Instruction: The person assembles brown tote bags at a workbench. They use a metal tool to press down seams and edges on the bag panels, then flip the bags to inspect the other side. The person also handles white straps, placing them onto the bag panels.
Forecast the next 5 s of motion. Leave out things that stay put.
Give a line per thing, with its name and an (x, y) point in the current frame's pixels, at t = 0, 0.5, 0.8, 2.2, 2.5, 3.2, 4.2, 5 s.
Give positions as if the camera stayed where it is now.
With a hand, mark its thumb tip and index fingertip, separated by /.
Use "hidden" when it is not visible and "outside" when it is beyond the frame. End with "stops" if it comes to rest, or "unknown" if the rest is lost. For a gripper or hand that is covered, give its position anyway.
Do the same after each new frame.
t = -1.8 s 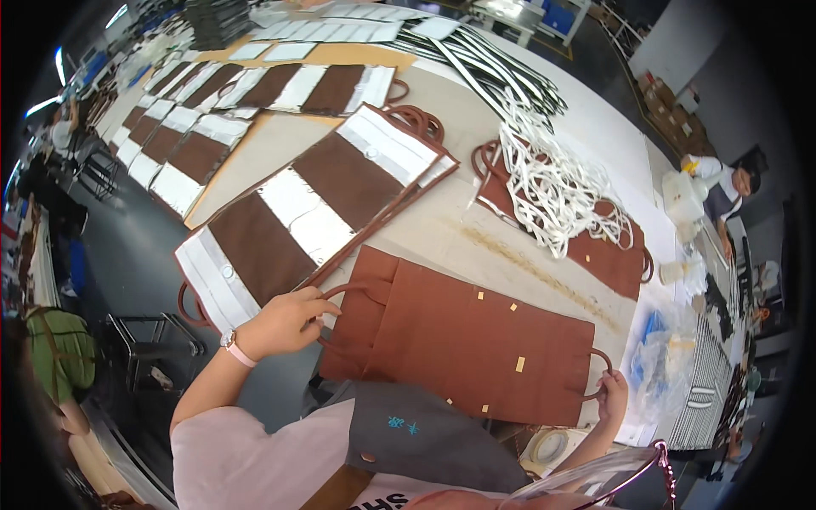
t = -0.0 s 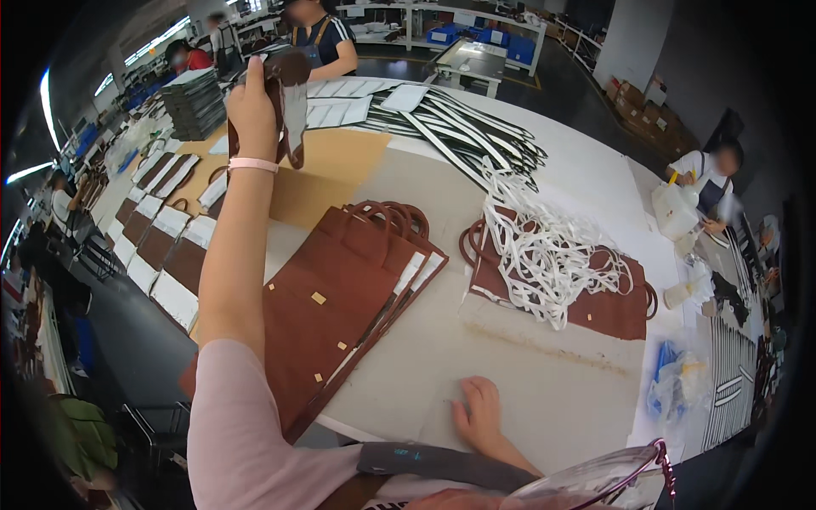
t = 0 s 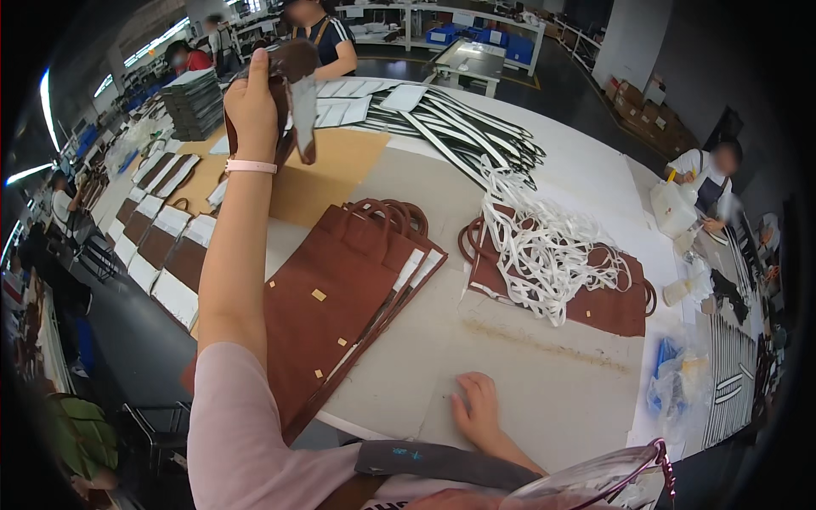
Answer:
brown and white lined bag panel: (296, 92) (443, 339) (456, 345) (515, 414) (522, 409) (538, 395) stops
brown and white lined bag panel: (279, 127) (348, 261) (344, 226) (263, 233) (235, 221) stops
white strap: hidden hidden hidden hidden hidden hidden (547, 287) (499, 331)
left hand: (252, 57)/(266, 88) (459, 413)/(461, 410) (294, 248)/(295, 243) (272, 239)/(259, 231) (378, 387)/(400, 378) (446, 353)/(466, 342) (537, 314)/(538, 301) (523, 322)/(520, 285)
right hand: (446, 400)/(455, 377) (510, 372)/(478, 370) (525, 397)/(509, 390) (608, 449)/(609, 461) (611, 423)/(609, 424) (518, 322)/(519, 314) (550, 291)/(547, 295) (498, 361)/(496, 362)

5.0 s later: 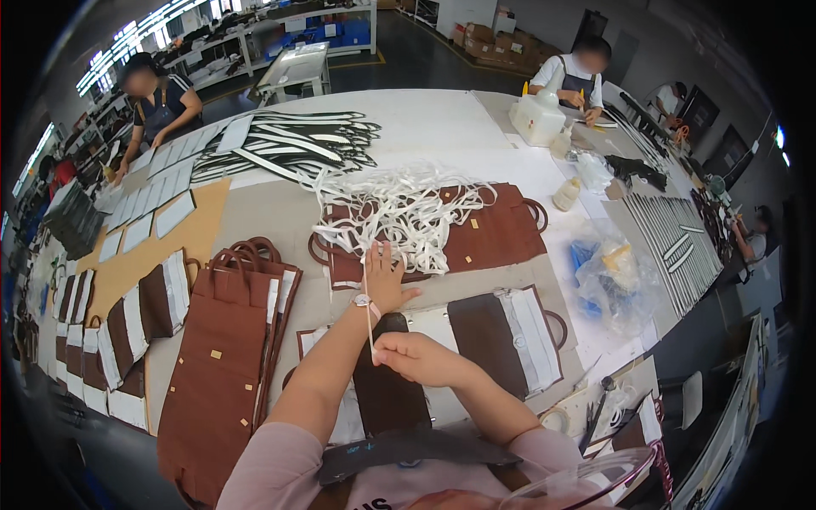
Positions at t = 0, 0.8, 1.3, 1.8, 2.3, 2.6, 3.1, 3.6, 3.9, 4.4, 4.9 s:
brown and white lined bag panel: (436, 357) (436, 357) (436, 357) (436, 357) (436, 357) (436, 357) (436, 357) (437, 366) (437, 361) (436, 392) (433, 411)
white strap: (370, 319) (439, 281) (421, 282) (442, 264) (417, 326) (508, 439) (462, 402) (472, 355) (467, 333) (467, 362) (461, 361)
left hand: (420, 291)/(402, 258) (390, 307)/(403, 288) (373, 262)/(359, 252) (361, 258)/(360, 260) (359, 233)/(364, 242) (347, 214)/(351, 216) (430, 417)/(441, 414) (313, 393)/(307, 379) (316, 394)/(310, 376) (306, 424)/(300, 410) (314, 445)/(303, 421)
right hand: (380, 347)/(382, 348) (471, 302)/(461, 311) (484, 319)/(482, 326) (524, 270)/(528, 279) (465, 403)/(467, 404) (572, 446)/(564, 448) (499, 393)/(496, 393) (543, 339)/(548, 340) (545, 331)/(548, 333) (557, 365)/(556, 371) (544, 381)/(545, 379)

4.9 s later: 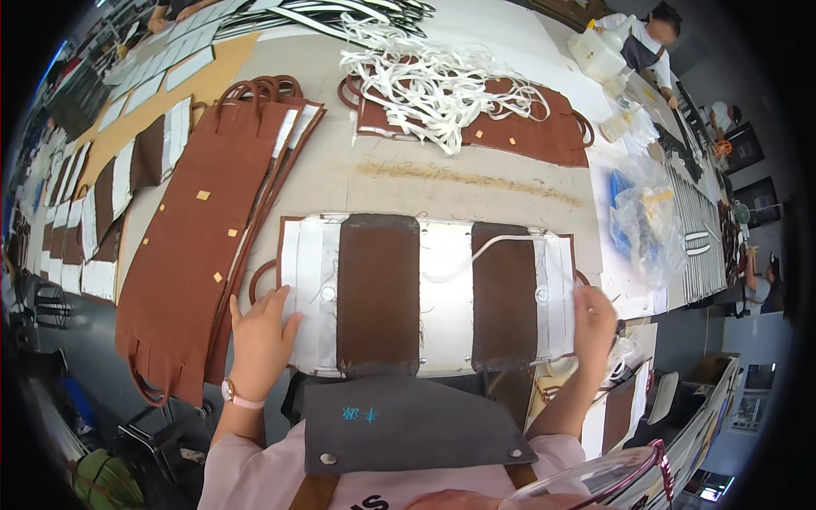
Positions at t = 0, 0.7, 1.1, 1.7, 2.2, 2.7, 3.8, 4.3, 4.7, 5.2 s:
white strap: (485, 247) (446, 267) (431, 249) (349, 228) (343, 230) (347, 229) (346, 229) (341, 230) (342, 230) (374, 231)
left hand: (296, 318)/(288, 284) (349, 262)/(349, 261) (354, 258)/(353, 252) (322, 265)/(322, 234) (331, 280)/(324, 239) (332, 279)/(324, 234) (337, 275)/(322, 230) (334, 275)/(324, 231) (334, 266)/(332, 226) (336, 272)/(334, 232)
right hand: (571, 294)/(571, 292) (537, 275)/(540, 282) (454, 252)/(457, 222) (360, 227)/(360, 230) (353, 226)/(363, 226) (356, 228)/(364, 227) (353, 228)/(363, 227) (349, 230)/(360, 229) (346, 231)/(357, 229) (390, 229)/(399, 231)

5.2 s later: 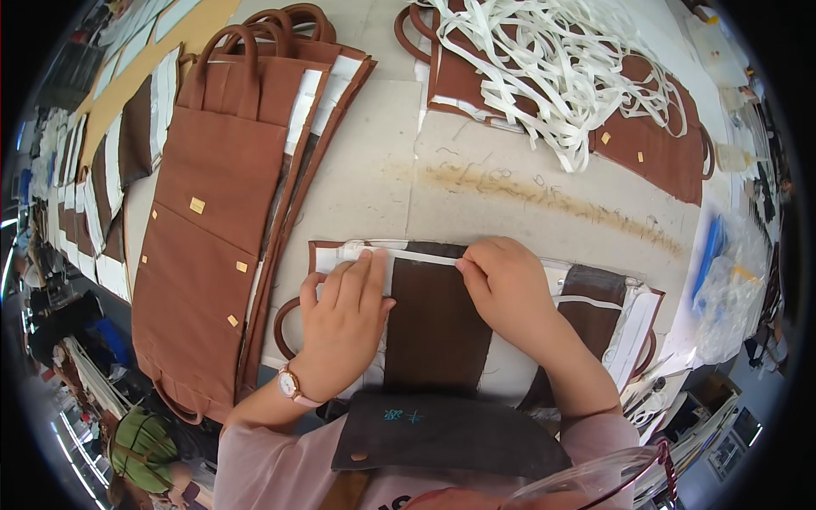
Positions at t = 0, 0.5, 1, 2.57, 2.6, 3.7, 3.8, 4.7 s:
white strap: (440, 260) (442, 258) (438, 261) (433, 256) (433, 256) (429, 254) (437, 256) (469, 309)
left hand: (385, 303)/(384, 257) (400, 311)/(400, 256) (407, 314)/(397, 259) (393, 317)/(400, 257) (394, 317)/(400, 257) (406, 308)/(418, 258) (406, 305)/(419, 256) (410, 312)/(415, 261)
right hand: (462, 265)/(474, 268) (458, 261)/(472, 267) (455, 264)/(467, 268) (448, 256)/(460, 256) (448, 257)/(460, 257) (443, 257)/(453, 257) (455, 263)/(466, 261) (495, 324)/(498, 321)

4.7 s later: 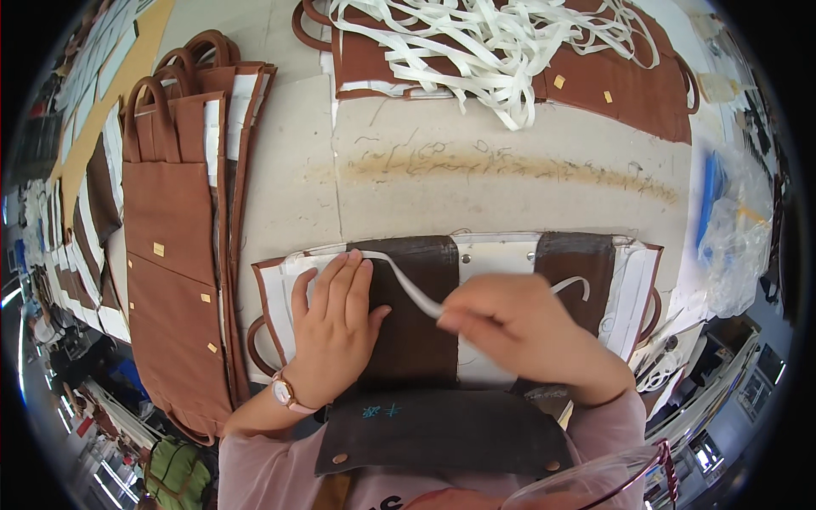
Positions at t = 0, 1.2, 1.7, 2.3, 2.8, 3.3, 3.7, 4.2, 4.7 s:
white strap: (427, 303) (449, 250) (450, 249) (452, 248) (444, 248) (463, 245) (484, 248) (491, 247) (496, 245)
left hand: (376, 311)/(365, 261) (380, 310)/(393, 259) (397, 310)/(408, 259) (416, 306)/(434, 253) (402, 304)/(425, 252) (423, 289)/(444, 245) (427, 294)/(451, 251) (437, 297)/(470, 254) (453, 295)/(483, 254)
right hand: (448, 322)/(454, 316) (480, 247)/(492, 255) (481, 248)/(491, 255) (479, 249)/(487, 252) (458, 252)/(486, 253) (476, 262)/(497, 261) (553, 247)/(566, 253) (549, 243)/(564, 252) (548, 242)/(562, 251)

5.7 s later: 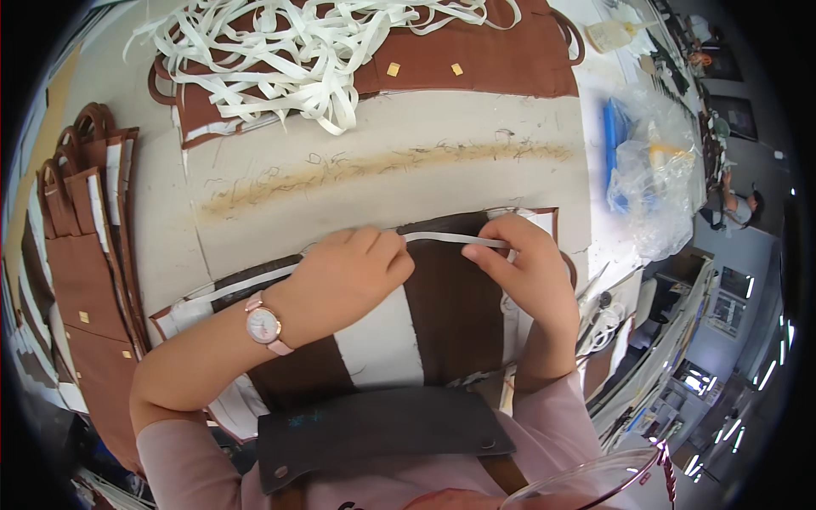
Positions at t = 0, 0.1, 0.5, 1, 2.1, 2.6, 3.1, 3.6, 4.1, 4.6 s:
white strap: (414, 236) (415, 236) (406, 240) (407, 240) (474, 224) (479, 225) (468, 227) (510, 218) (503, 220) (521, 212)
left hand: (384, 266)/(401, 252) (384, 265)/(398, 251) (376, 271)/(411, 244) (374, 270)/(423, 241) (427, 253)/(457, 230) (431, 257)/(468, 229) (450, 253)/(482, 225) (459, 243)/(495, 220) (465, 240)/(486, 223) (505, 204)/(506, 202)
right hand: (468, 247)/(485, 248) (490, 249)/(501, 249) (485, 227)/(497, 231) (483, 225)/(498, 230) (487, 232)/(504, 233) (519, 221)/(525, 227) (519, 218)/(526, 221) (522, 245)/(524, 225) (513, 247)/(520, 220) (505, 235)/(518, 216)

